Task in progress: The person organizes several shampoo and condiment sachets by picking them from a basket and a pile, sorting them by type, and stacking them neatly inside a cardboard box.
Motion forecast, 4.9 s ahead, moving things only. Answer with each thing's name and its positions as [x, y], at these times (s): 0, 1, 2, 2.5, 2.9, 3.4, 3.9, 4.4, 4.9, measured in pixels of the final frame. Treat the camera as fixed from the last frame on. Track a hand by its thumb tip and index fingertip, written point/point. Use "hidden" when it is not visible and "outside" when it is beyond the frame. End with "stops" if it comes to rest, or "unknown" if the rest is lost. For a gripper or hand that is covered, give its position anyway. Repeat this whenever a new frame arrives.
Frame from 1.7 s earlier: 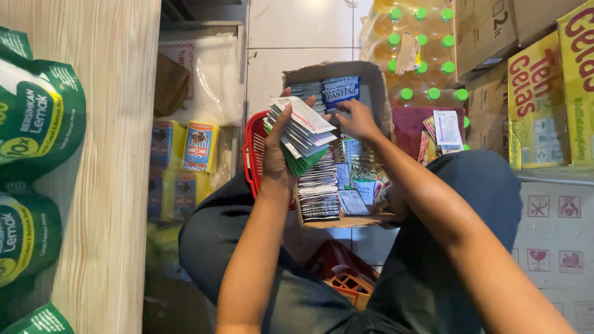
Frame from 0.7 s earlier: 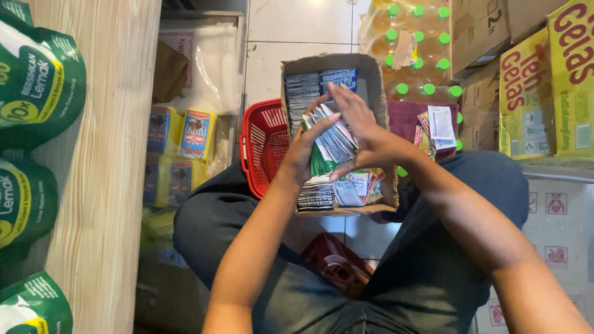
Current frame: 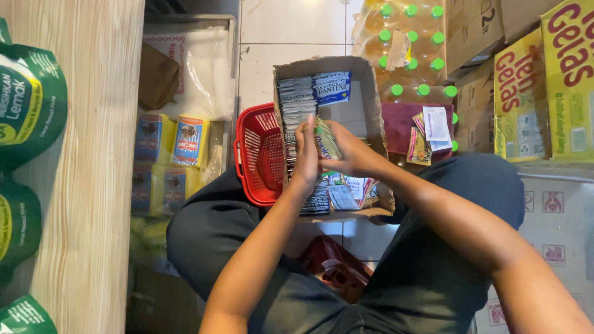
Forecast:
stack of green Rejoice sachets: [326, 141] [336, 102] [346, 93] [344, 97] [345, 95] [341, 98] stops
left hand: [307, 124]/[308, 119] [319, 136]/[317, 99] [334, 119]/[331, 94] [331, 122]/[338, 92] [329, 125]/[341, 93] [324, 122]/[336, 91] [333, 120]/[341, 92] [342, 127]/[337, 92] [328, 144]/[322, 123]
right hand: [321, 165]/[322, 122] [335, 120]/[360, 76] [346, 120]/[347, 87] [340, 122]/[360, 92] [337, 113]/[344, 93] [364, 98]/[354, 103] [359, 82]/[355, 78] [362, 140]/[351, 124] [340, 144]/[345, 128]

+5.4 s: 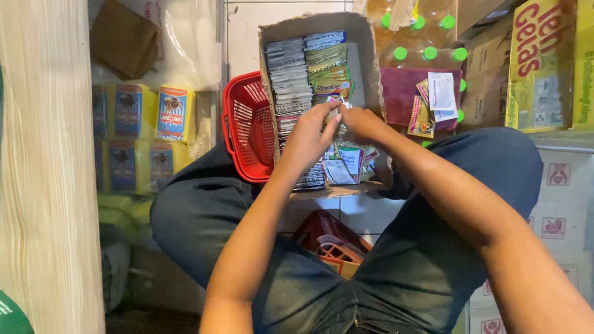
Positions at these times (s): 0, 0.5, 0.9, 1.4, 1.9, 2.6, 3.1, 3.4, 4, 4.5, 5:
thick stack of gold and white Pantene sachets: hidden [339, 113] [340, 115] [298, 111] [280, 106] [293, 106] [311, 109] [300, 112] [300, 109] [297, 110] [308, 114]
small bunch of gold Pantene sachets: hidden hidden hidden hidden hidden hidden hidden hidden [364, 158] [367, 132] [352, 96]
left hand: [340, 116]/[338, 101] [327, 106]/[324, 90] [311, 103]/[330, 103] [306, 97]/[303, 91] [262, 86]/[276, 65] [289, 92]/[291, 63] [316, 95]/[308, 75] [301, 93]/[299, 79] [294, 89]/[295, 73] [298, 94]/[291, 73] [314, 101]/[315, 81]
right hand: [344, 138]/[344, 111] [353, 127]/[347, 117] [344, 105]/[338, 101] [344, 91]/[337, 103] [335, 125]/[343, 109] [333, 121]/[337, 115] [344, 100]/[335, 95] [343, 110]/[344, 120] [352, 159]/[342, 148] [383, 127]/[374, 117] [364, 89]/[356, 83]

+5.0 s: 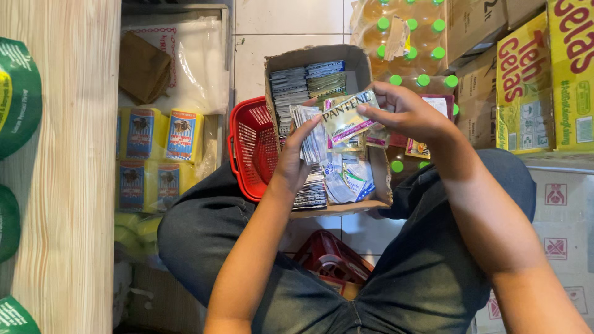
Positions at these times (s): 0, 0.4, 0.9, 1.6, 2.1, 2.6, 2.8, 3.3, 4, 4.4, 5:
thick stack of gold and white Pantene sachets: [309, 133] [297, 131] [306, 131] [300, 136] [330, 143] [327, 141] [321, 143] [332, 147] [287, 123] [283, 120] [297, 119]
small bunch of gold Pantene sachets: [351, 117] [324, 113] [332, 127] [352, 113] [358, 142] [351, 140] hidden hidden hidden hidden hidden
left hand: [315, 121]/[316, 103] [293, 115]/[290, 102] [319, 123]/[303, 102] [306, 128]/[296, 100] [343, 145]/[331, 115] [333, 138]/[323, 111] [327, 131]/[337, 117] [338, 143]/[343, 130] [284, 112]/[292, 96] [280, 107]/[285, 94] [305, 111]/[313, 100]
right hand: [362, 111]/[354, 105] [335, 124]/[341, 104] [336, 114]/[327, 99] [365, 107]/[357, 104] [347, 109]/[333, 118] [347, 115]/[339, 100] [343, 140]/[333, 100] [331, 185]/[328, 95] [329, 153]/[338, 120] [336, 158]/[336, 135] [340, 102]/[334, 90]

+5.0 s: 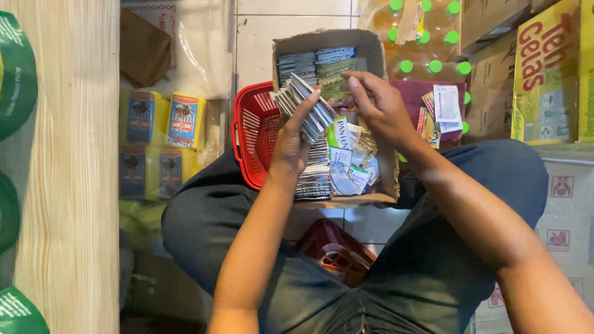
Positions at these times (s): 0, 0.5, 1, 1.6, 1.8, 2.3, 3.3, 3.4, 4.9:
thick stack of gold and white Pantene sachets: [304, 107] [334, 109] [334, 102] [334, 118] [335, 118] [335, 109] [337, 96] [337, 95] [342, 103]
left hand: [314, 99]/[322, 86] [299, 96]/[336, 91] [305, 110]/[334, 97] [328, 144]/[313, 112] [328, 146]/[313, 112] [330, 145]/[314, 112] [337, 143]/[335, 126] [347, 151]/[346, 128] [343, 134]/[339, 97]
right hand: [350, 90]/[344, 77] [328, 127]/[338, 89] [338, 126]/[341, 92] [351, 121]/[337, 105] [360, 131]/[336, 110] [356, 122]/[350, 101] [359, 98]/[349, 83] [357, 98]/[348, 83] [345, 119]/[359, 80]

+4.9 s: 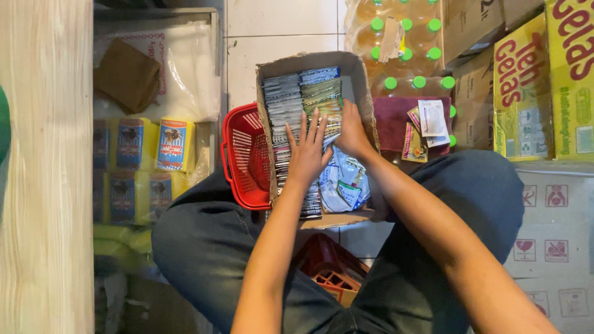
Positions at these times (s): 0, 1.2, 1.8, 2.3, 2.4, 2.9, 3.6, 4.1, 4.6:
left hand: [331, 149]/[324, 113] [323, 129]/[329, 95] [313, 124]/[324, 93] [333, 144]/[332, 103] [331, 141]/[331, 100] [338, 139]/[328, 94] [336, 141]/[320, 97] [329, 144]/[316, 94] [319, 129]/[319, 104]
right hand: [333, 133]/[345, 94] [331, 133]/[358, 88] [338, 132]/[349, 86] [336, 132]/[347, 92] [337, 134]/[350, 97] [356, 96]/[338, 104] [328, 96]/[328, 77] [344, 140]/[331, 110] [331, 126]/[330, 98]

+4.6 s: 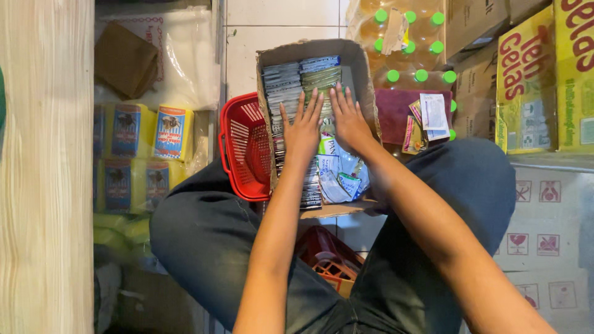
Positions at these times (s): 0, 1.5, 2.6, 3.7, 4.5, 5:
green and blue sachets: [329, 147] [314, 137] [305, 144] [281, 128] hidden hidden
gold Pantene sachets with pink stripes: hidden [350, 161] [357, 126] [329, 119] [318, 122] [320, 121]
left hand: [321, 121]/[322, 95] [293, 116]/[290, 103] [298, 118]/[293, 106] [320, 137]/[310, 114] [308, 127]/[298, 113] [311, 129]/[299, 112]
right hand: [333, 119]/[332, 90] [321, 132]/[318, 117] [355, 130]/[357, 116] [344, 110]/[340, 96] [338, 120]/[335, 110] [344, 117]/[337, 106]

